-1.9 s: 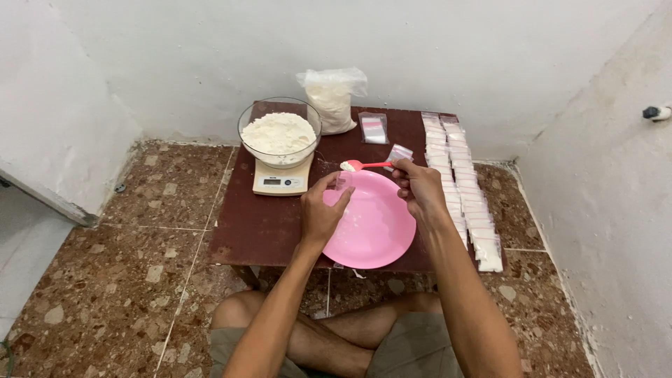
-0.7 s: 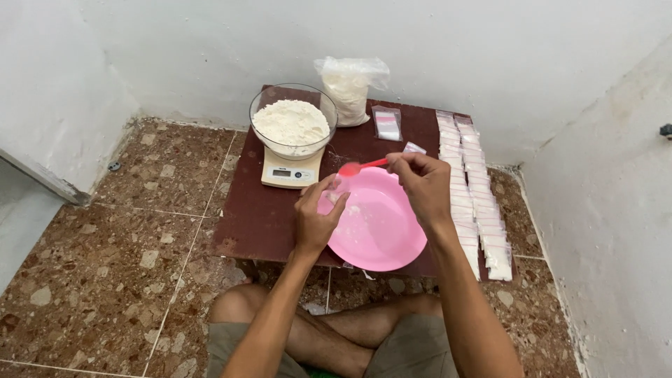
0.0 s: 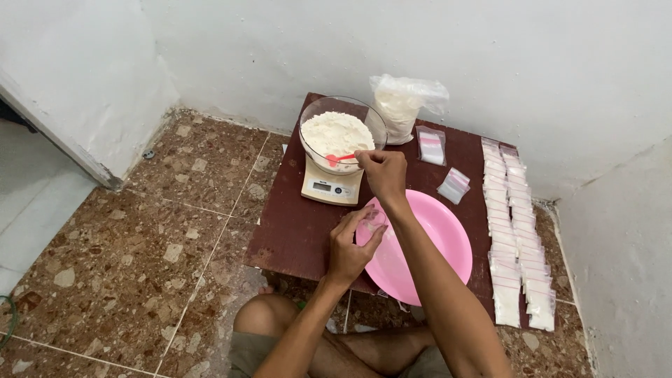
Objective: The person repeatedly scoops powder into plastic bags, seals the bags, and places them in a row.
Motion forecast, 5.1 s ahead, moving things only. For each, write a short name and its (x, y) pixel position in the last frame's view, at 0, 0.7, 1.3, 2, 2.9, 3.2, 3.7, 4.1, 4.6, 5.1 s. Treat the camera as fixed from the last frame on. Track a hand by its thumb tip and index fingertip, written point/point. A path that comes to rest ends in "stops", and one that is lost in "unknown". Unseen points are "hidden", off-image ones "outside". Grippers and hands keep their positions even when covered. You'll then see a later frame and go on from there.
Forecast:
red plastic spoon: (340, 159) (353, 152) (414, 181) (439, 220) (401, 171) (371, 147) stops
small zip bag with powder: (371, 219) (370, 223) (379, 219) (401, 225) (371, 231) (371, 229) (373, 228) (412, 237) (443, 228) (449, 231)
left hand: (387, 226)/(376, 206) (384, 227)/(374, 208) (393, 221)/(383, 202) (413, 230)/(405, 209) (386, 232)/(375, 214) (385, 233)/(376, 214) (387, 232)/(376, 212) (415, 240)/(413, 219) (436, 246)/(429, 221) (425, 240)/(427, 235)
right hand: (357, 159)/(354, 159) (377, 152)/(377, 157) (446, 183)/(444, 188) (470, 224)/(467, 227) (432, 166)/(426, 166) (383, 143)/(382, 140) (406, 180)/(413, 177) (424, 244)/(420, 233) (467, 232)/(461, 230) (477, 232)/(470, 231)

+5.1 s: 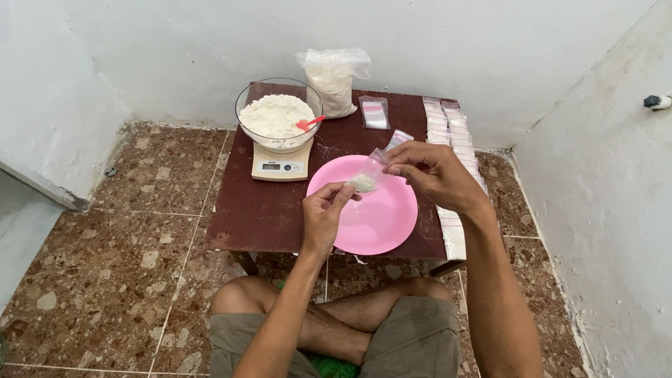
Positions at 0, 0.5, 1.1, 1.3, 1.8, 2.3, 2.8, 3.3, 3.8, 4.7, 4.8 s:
small zip bag with powder: (369, 174) (369, 178) (370, 183) (370, 183) (371, 196) (370, 197) (372, 190) (371, 195) (373, 192) (378, 202) (380, 200)
left hand: (353, 189)/(356, 185) (365, 197)/(364, 186) (382, 196)/(379, 183) (380, 199)/(374, 181) (371, 185)/(370, 172) (366, 175)/(370, 176) (367, 174)/(370, 177) (367, 178)/(369, 182) (364, 178)/(364, 183) (378, 192)/(375, 191) (381, 195)/(378, 194)
right hand: (386, 168)/(381, 169) (391, 167)/(384, 169) (387, 173)/(382, 172) (389, 173)/(383, 173) (385, 179)/(379, 182) (384, 183)/(379, 179) (373, 180)/(370, 179) (372, 182)/(372, 183) (384, 185)/(385, 188) (390, 192)/(391, 193) (390, 192)/(393, 189)

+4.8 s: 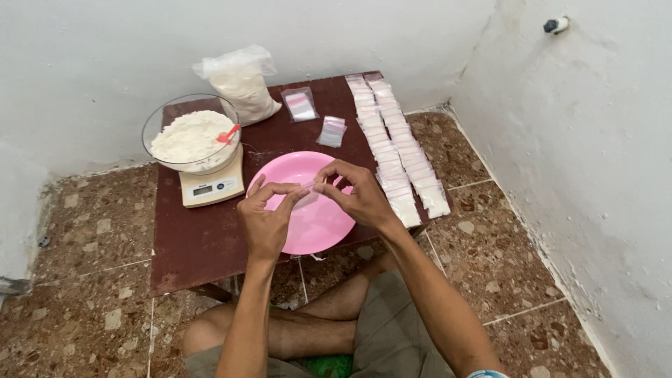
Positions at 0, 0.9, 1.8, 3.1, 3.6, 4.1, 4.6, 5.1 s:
small zip bag with powder: (307, 196) (379, 142) (340, 84) stops
left hand: (307, 190)/(303, 190) (271, 218)/(275, 211) (291, 253)/(287, 236) (283, 223)/(284, 212) (282, 221)/(286, 213) (282, 225)/(287, 215) (281, 221)/(286, 213) (277, 214)/(284, 208)
right hand: (313, 186)/(315, 182) (388, 135)/(388, 132) (343, 70)/(344, 73) (354, 92)/(333, 81) (345, 102)/(335, 90) (345, 103)/(340, 99) (343, 101)/(336, 89) (341, 107)/(336, 94)

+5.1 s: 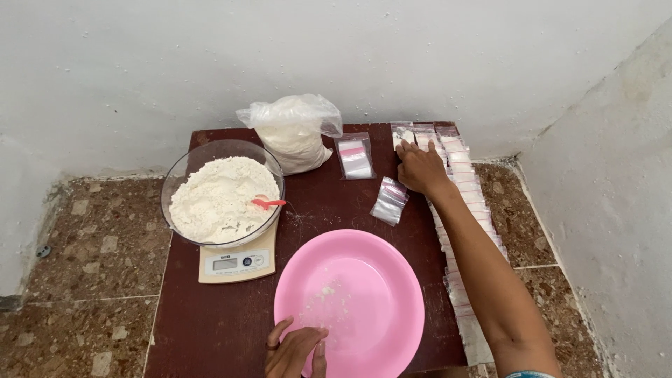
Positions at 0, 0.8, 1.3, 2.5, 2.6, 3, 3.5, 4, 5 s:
empty clear zip bag: hidden (383, 203) (382, 207) (381, 372) outside outside outside (293, 343) (304, 350)
empty clear zip bag: hidden hidden hidden hidden hidden hidden hidden (402, 286) (383, 198)
left hand: (317, 340)/(328, 334) (319, 353)/(324, 348) (318, 356)/(324, 348) outside outside outside outside (271, 346)/(279, 340) (291, 355)/(296, 345)
right hand: (404, 166)/(399, 147) (386, 214)/(390, 195) (386, 202)/(390, 202) (397, 377)/(400, 338) outside/(403, 356) outside outside (419, 282)/(424, 275) (385, 191)/(398, 180)

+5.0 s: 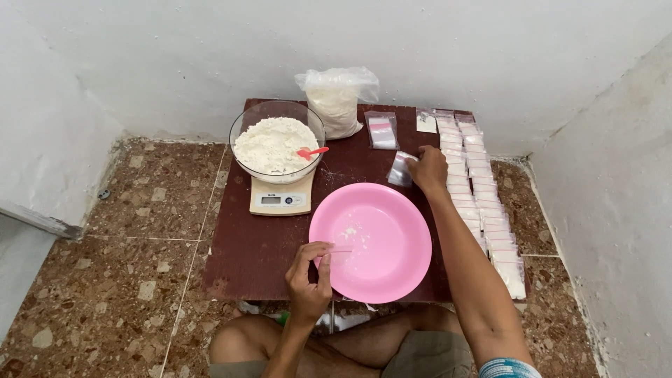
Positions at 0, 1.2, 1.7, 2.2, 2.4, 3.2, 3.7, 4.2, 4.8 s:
empty clear zip bag: (336, 255) (363, 258) (373, 257) (370, 251) (370, 251) (369, 247) (366, 248) (369, 251) (378, 252)
left hand: (326, 257)/(330, 251) (359, 246)/(360, 249) (378, 256)/(366, 249) (370, 263)/(369, 256) (369, 263)/(369, 254) (366, 259)/(370, 256) (367, 254)/(371, 250) (368, 255)/(367, 262) (385, 264)/(372, 233)
right hand: (406, 160)/(418, 153) (374, 258)/(370, 251) (378, 258)/(380, 254) (363, 265)/(369, 262) (360, 267)/(366, 263) (369, 252)/(370, 249) (370, 253)/(368, 252) (372, 251)/(374, 252) (383, 247)/(383, 243)

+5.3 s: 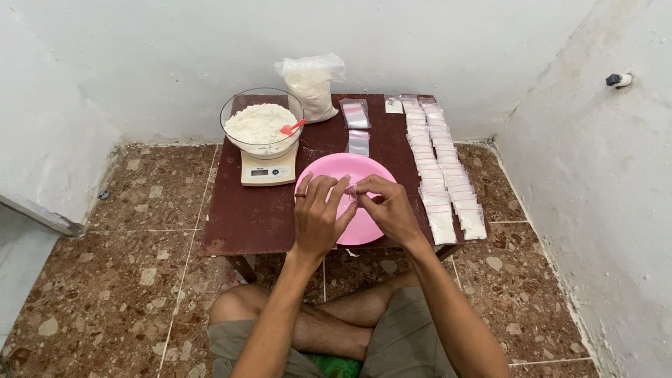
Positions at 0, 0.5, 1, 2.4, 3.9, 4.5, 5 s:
empty clear zip bag: (350, 192) (353, 192) (344, 195) (346, 197) (337, 197) (349, 202) (342, 202)
left hand: (355, 200)/(348, 177) (356, 206)/(340, 181) (327, 192)/(333, 192) (354, 209)/(348, 188) (320, 194)/(325, 202) (344, 202)/(346, 201) (330, 203)/(331, 197)

